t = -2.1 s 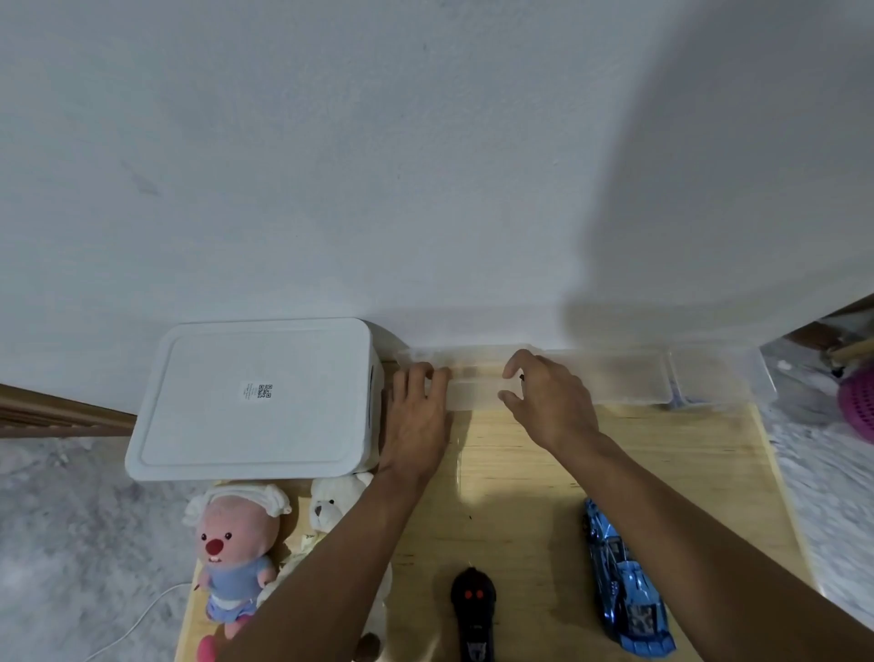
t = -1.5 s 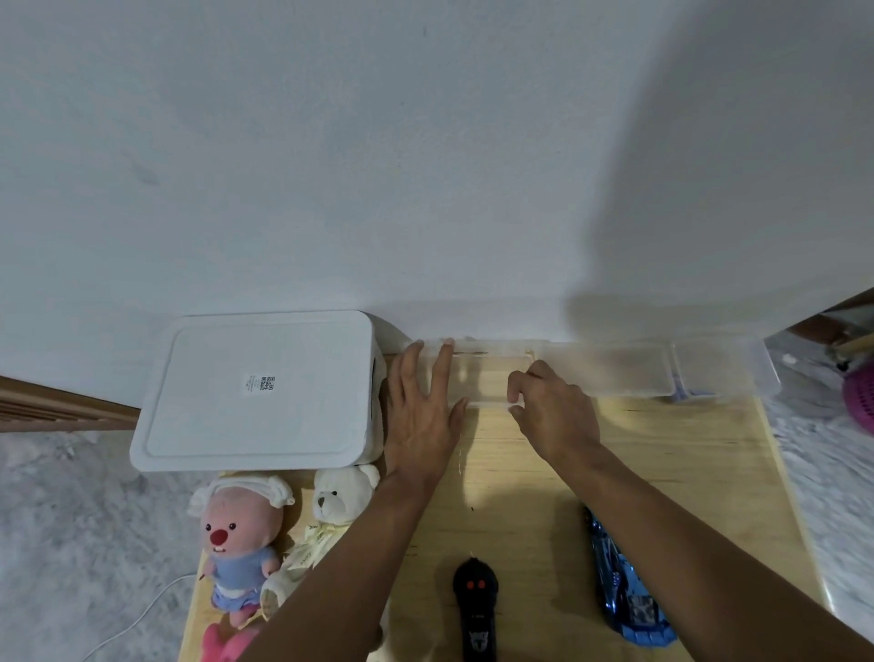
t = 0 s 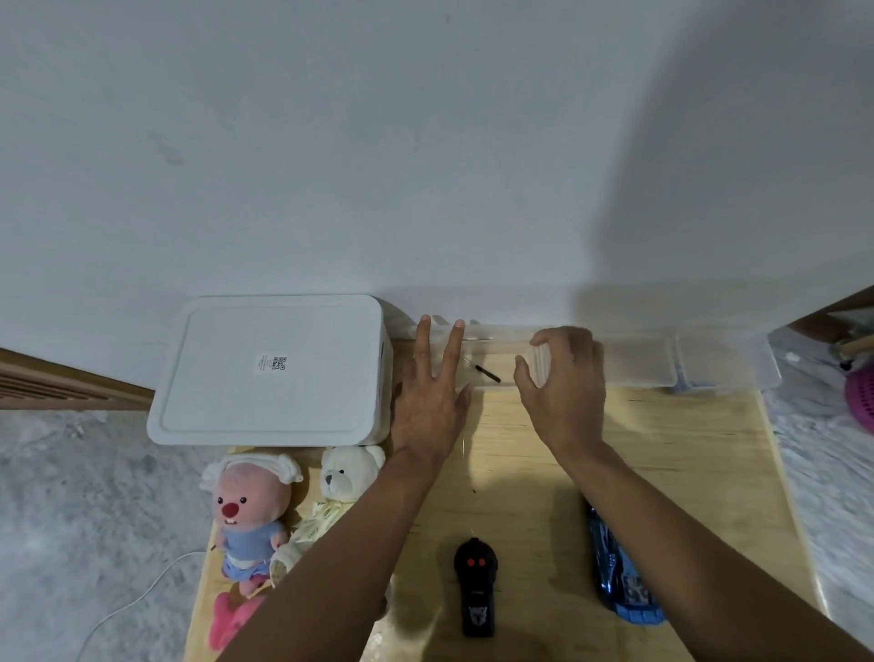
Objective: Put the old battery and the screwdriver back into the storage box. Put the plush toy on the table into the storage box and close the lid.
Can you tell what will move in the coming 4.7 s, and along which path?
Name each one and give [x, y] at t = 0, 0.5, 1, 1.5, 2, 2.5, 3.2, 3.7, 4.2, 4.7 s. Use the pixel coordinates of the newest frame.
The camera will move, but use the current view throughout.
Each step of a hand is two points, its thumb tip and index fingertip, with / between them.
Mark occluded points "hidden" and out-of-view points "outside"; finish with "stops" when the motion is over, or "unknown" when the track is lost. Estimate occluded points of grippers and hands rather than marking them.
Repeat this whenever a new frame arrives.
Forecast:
white storage box lid: [270, 369] [270, 369] [270, 369] [270, 369] [270, 369] [264, 373] [230, 386] [205, 424] outside outside
left hand: [472, 385]/[455, 322] [462, 418]/[443, 367] [460, 417]/[445, 368] [453, 420]/[439, 367] [268, 358]/[245, 318] [257, 417]/[234, 357] [256, 412]/[235, 357] [264, 429]/[231, 347] [730, 608]/[731, 501] [722, 594]/[743, 519]
right hand: [523, 362]/[534, 342] [508, 389]/[500, 367] [517, 393]/[499, 381] [517, 385]/[492, 375] [343, 378]/[335, 326] [288, 410]/[318, 344] [267, 406]/[309, 348] [272, 426]/[318, 356] [747, 612]/[814, 588] [734, 644]/[781, 626]

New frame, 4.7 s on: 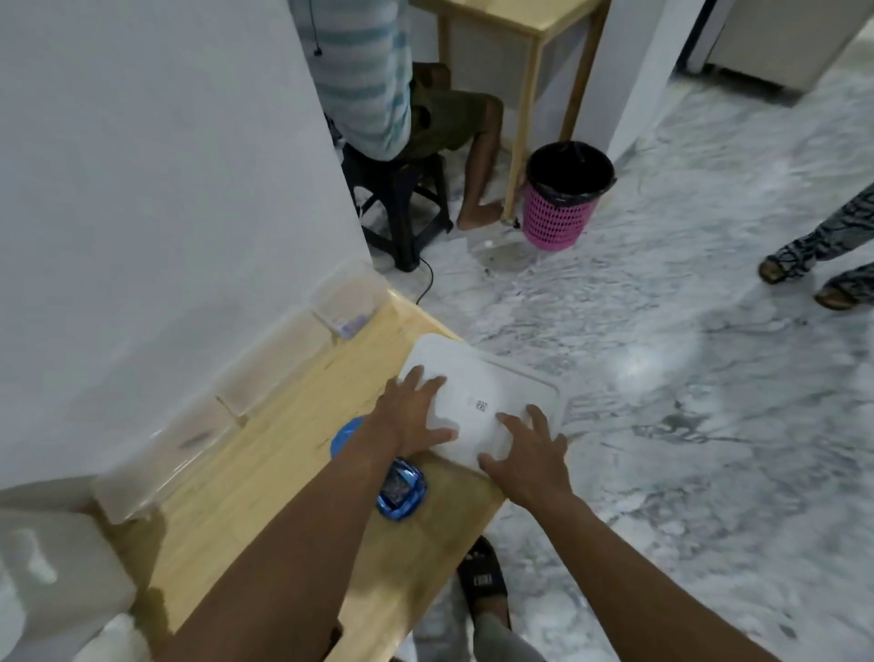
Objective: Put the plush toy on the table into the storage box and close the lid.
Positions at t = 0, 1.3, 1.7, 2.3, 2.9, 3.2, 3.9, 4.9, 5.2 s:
white teddy bear: [116, 644] outside outside outside outside outside stops
black remote control: [309, 618] [309, 618] [309, 618] [309, 618] [309, 618] [309, 618] [257, 601] outside outside
left hand: [455, 432]/[440, 375] outside outside outside outside outside outside outside outside/[8, 508]
right hand: [477, 455]/[499, 414] outside outside outside outside outside/[80, 627] [251, 642]/[248, 588] outside [183, 452]/[183, 450]

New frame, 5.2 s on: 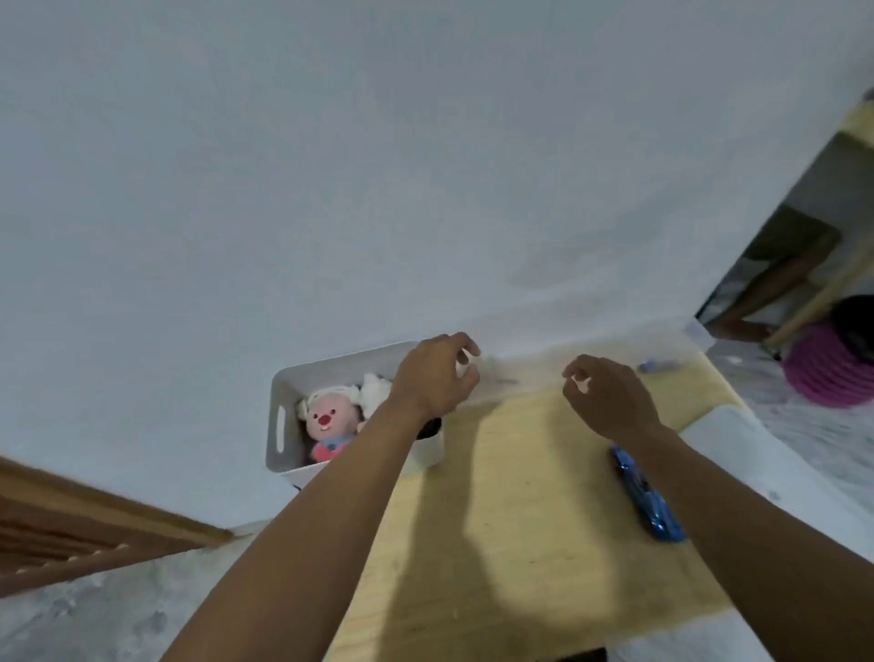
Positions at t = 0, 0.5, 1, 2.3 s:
white storage box lid: [772, 485] [772, 485] [782, 469] [353, 401]
left hand: [473, 368]/[476, 357] [756, 485]/[748, 436] [756, 467]/[745, 420] [323, 421]/[288, 391]
right hand: [569, 383]/[565, 382] [801, 548]/[837, 520] [785, 503]/[817, 483] [367, 429]/[374, 384]

